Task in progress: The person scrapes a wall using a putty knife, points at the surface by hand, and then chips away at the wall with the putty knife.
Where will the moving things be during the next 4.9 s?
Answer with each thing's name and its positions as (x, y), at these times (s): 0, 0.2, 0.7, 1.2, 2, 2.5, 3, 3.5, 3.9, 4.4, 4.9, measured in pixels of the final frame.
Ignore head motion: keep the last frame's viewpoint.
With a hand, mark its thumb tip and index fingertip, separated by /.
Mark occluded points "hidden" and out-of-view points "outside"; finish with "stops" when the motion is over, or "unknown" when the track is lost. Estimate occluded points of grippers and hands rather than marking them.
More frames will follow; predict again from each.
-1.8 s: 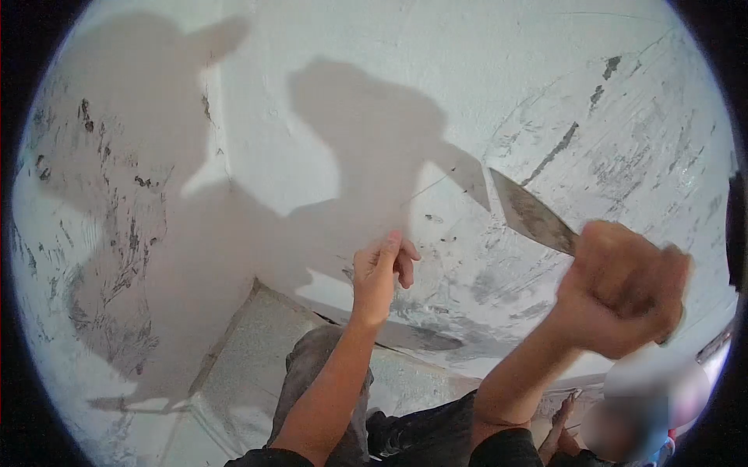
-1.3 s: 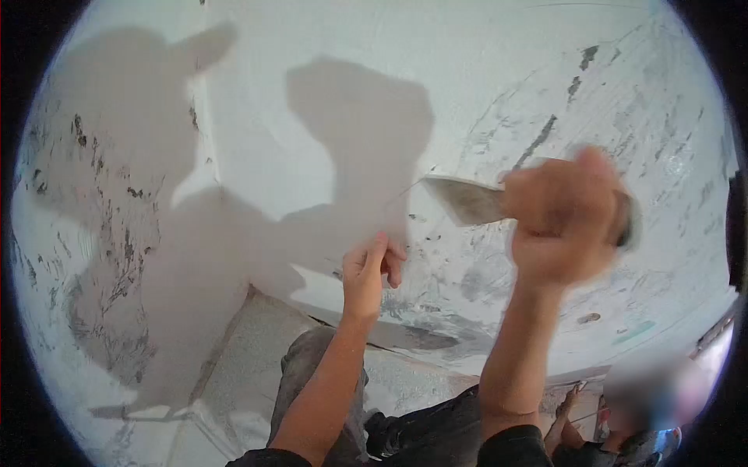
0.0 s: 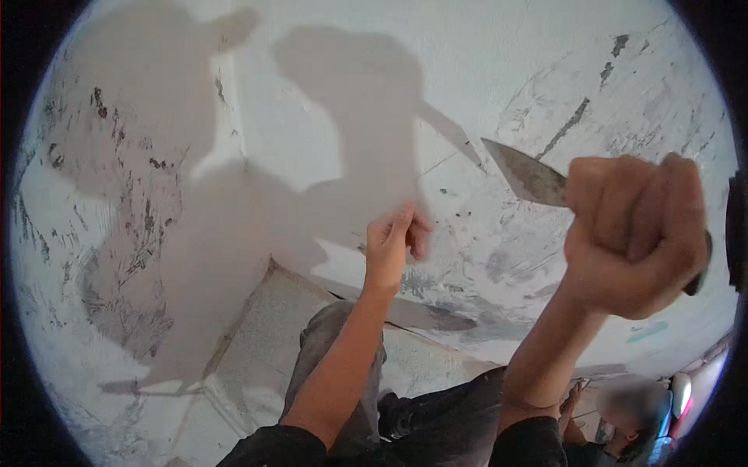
metal putty knife with black handle: (553, 188) (545, 176) (503, 185) (522, 184) (538, 188) (554, 191) (568, 201) (456, 357) (463, 362) (431, 363) (422, 369)
left hand: (403, 203)/(425, 230) (408, 204)/(428, 232) (408, 203)/(428, 231) (405, 203)/(425, 229) (410, 203)/(429, 232) (404, 201)/(424, 230) (411, 205)/(428, 231) (406, 203)/(424, 217) (455, 237)/(430, 192) (466, 250)/(436, 200) (444, 239)/(442, 197)
right hand: (643, 151)/(589, 184) (686, 172)/(616, 175) (608, 101)/(563, 167) (649, 132)/(592, 172) (673, 145)/(637, 191) (677, 260)/(621, 267) (676, 162)/(623, 196) (437, 349)/(450, 358) (450, 353)/(455, 361) (420, 364)/(429, 369) (414, 372)/(416, 366)

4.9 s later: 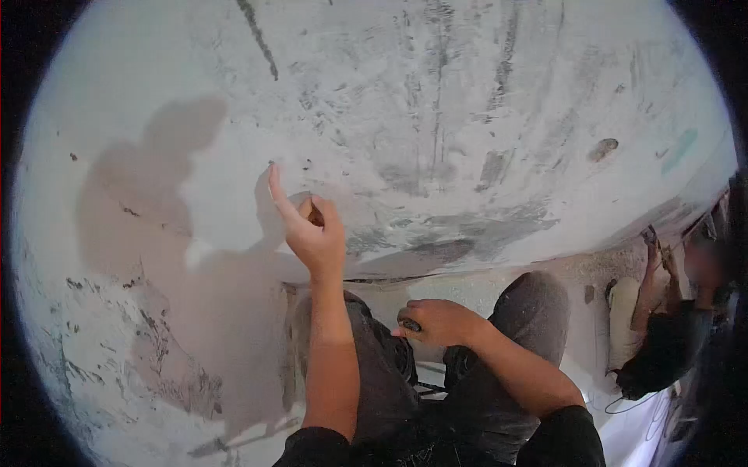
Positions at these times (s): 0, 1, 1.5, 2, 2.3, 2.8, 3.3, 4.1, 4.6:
metal putty knife with black handle: (409, 323) (424, 284) (196, 210) (179, 246) (191, 229) (188, 230) (185, 232) (378, 324) (413, 289)
left hand: (313, 199)/(274, 169) (289, 202)/(276, 174) (224, 220)/(231, 211) (223, 224)/(229, 217) (223, 222)/(230, 216) (227, 222)/(232, 216) (223, 222)/(230, 214) (248, 210)/(234, 181) (285, 204)/(286, 174)
right hand: (396, 332)/(408, 321) (489, 215)/(482, 256) (157, 181)/(204, 208) (123, 279)/(173, 269) (124, 235)/(197, 241) (143, 222)/(189, 241) (141, 242)/(181, 247) (362, 337)/(363, 328) (471, 251)/(459, 260)

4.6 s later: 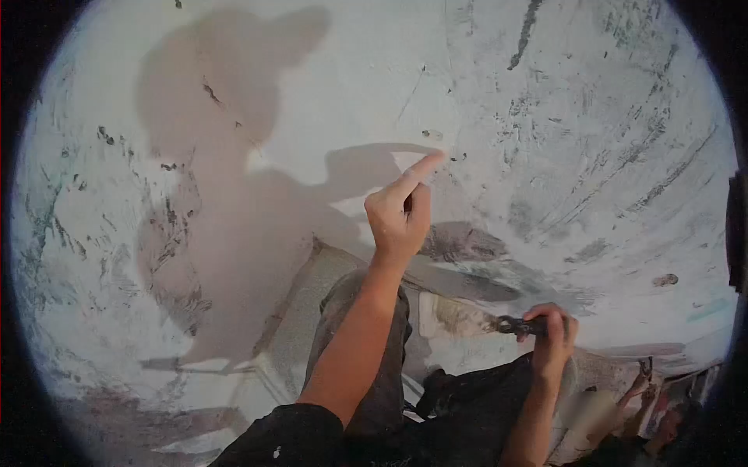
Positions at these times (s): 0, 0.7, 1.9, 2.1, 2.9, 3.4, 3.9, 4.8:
metal putty knife with black handle: (482, 321) (481, 261) (464, 236) (459, 232) (449, 240) (432, 242) (424, 239) (363, 149)
left hand: (412, 180)/(433, 152) (452, 185)/(483, 193) (422, 185)/(457, 196) (412, 176)/(448, 184) (425, 195)/(421, 231) (426, 191)/(425, 214) (417, 190)/(417, 200) (324, 69)/(330, 87)
right hand: (551, 313)/(532, 315) (493, 317)/(511, 275) (459, 293)/(479, 265) (454, 286)/(470, 256) (448, 294)/(451, 267) (436, 293)/(431, 263) (418, 288)/(414, 261) (386, 212)/(365, 172)

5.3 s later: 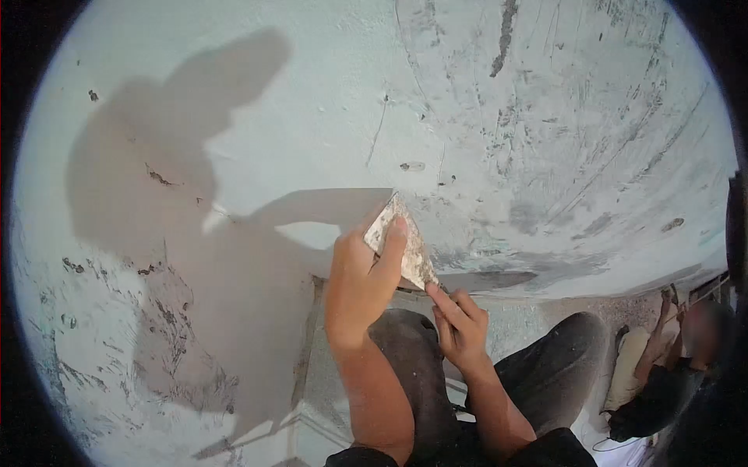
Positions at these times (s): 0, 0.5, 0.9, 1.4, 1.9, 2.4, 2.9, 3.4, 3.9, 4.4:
metal putty knife with black handle: (416, 264) (421, 266) (426, 268) (419, 259) (398, 256) (414, 259) (414, 247) (415, 232) (408, 241) (412, 240)
left hand: (402, 221)/(395, 236) (409, 223)/(394, 218) (417, 223)/(401, 221) (392, 207)/(372, 204) (351, 194)/(354, 209) (382, 203)/(361, 207) (371, 191)/(359, 203) (383, 201)/(391, 190) (351, 211)/(362, 193) (349, 213)/(356, 197)
right hand: (435, 309)/(428, 284) (435, 308)/(431, 284) (441, 308)/(436, 286) (439, 295)/(429, 273) (427, 299)/(412, 276) (434, 305)/(427, 275) (445, 292)/(431, 264) (456, 282)/(440, 256) (439, 296)/(435, 261) (442, 295)/(438, 262)

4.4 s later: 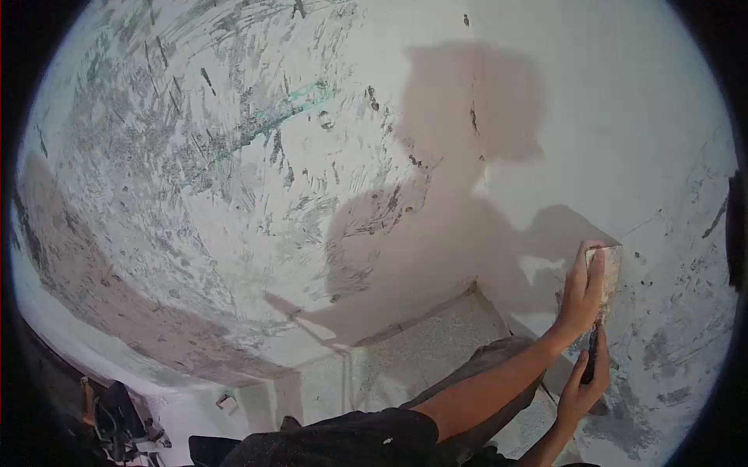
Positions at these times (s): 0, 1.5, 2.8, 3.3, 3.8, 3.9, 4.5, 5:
metal putty knife with black handle: (607, 298) (615, 328) (611, 331) (603, 335) stops
left hand: (597, 251)/(599, 248) (616, 275)/(625, 285) (612, 282)/(624, 304) (608, 293)/(620, 315) (607, 289)/(616, 306) (606, 287)/(612, 303) (611, 288)/(621, 311) (614, 286)/(621, 306)
right hand: (588, 349)/(602, 326) (591, 368)/(615, 343) (588, 365)/(615, 346) (577, 368)/(600, 350) (572, 362)/(605, 350) (570, 358)/(605, 348) (577, 367)/(604, 346) (578, 359)/(609, 342)

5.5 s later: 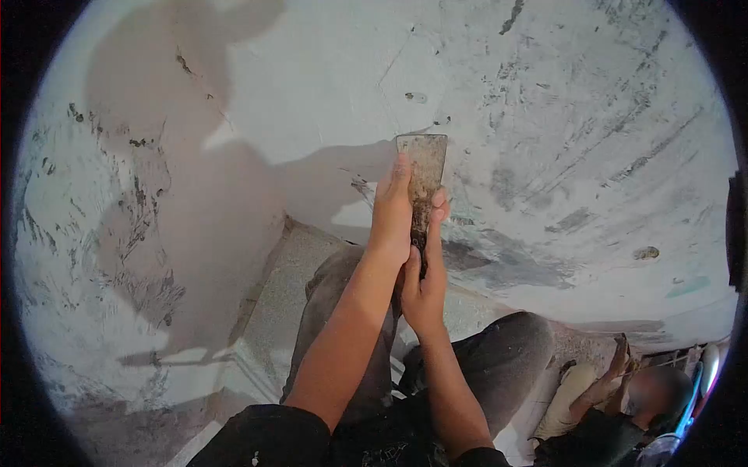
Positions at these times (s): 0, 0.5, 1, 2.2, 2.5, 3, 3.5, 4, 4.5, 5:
metal putty knife with black handle: (422, 198) (416, 202) (424, 202) (422, 196) (418, 195) (418, 192) (417, 188) (413, 182) (422, 186) (421, 183)
left hand: (401, 150)/(423, 163) (398, 148)/(423, 166) (408, 149)/(432, 167) (395, 146)/(427, 168) (394, 143)/(423, 165) (395, 140)/(427, 162) (400, 139)/(423, 159) (391, 132)/(415, 153) (405, 145)/(424, 167) (403, 137)/(424, 158)
right hand: (416, 249)/(439, 211) (403, 245)/(434, 213) (416, 252)/(437, 215) (415, 247)/(438, 210) (408, 246)/(435, 213) (406, 242)/(434, 206) (410, 242)/(433, 205) (412, 232)/(427, 193) (419, 247)/(436, 207) (412, 236)/(429, 197)

